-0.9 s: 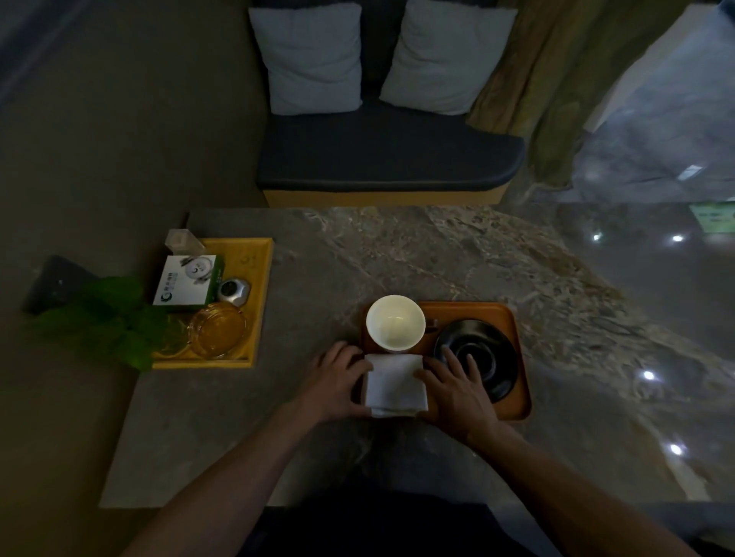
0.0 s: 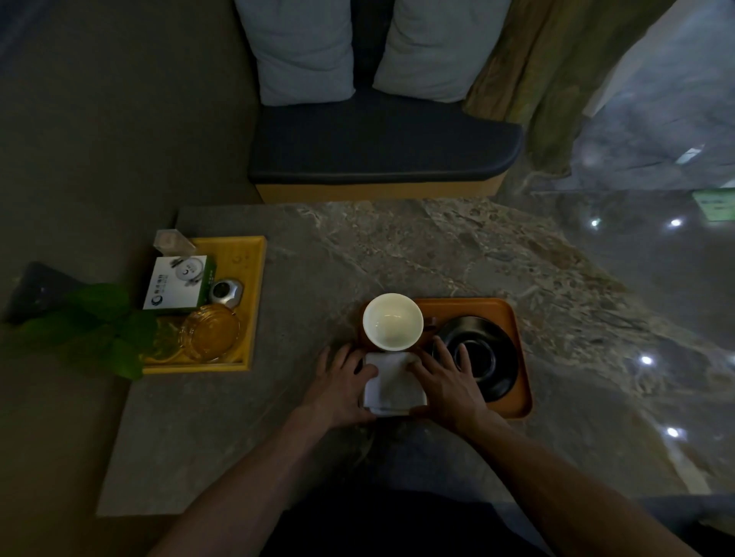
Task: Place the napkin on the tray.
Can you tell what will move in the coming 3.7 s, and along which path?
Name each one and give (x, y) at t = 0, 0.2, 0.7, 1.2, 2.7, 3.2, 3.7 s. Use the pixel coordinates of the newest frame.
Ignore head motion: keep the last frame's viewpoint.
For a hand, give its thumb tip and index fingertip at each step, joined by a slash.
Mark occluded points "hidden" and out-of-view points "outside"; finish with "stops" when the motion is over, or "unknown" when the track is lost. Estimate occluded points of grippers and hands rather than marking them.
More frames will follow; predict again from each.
left hand: (379, 410)/(375, 366) (378, 410)/(376, 367) (380, 413)/(379, 368) (388, 409)/(381, 367) (380, 414)/(381, 374) (381, 414)/(385, 381) (375, 439)/(382, 392)
right hand: (410, 405)/(406, 355) (411, 405)/(406, 354) (415, 407)/(409, 357) (414, 405)/(408, 356) (415, 412)/(408, 360) (418, 415)/(407, 373) (421, 468)/(413, 406)

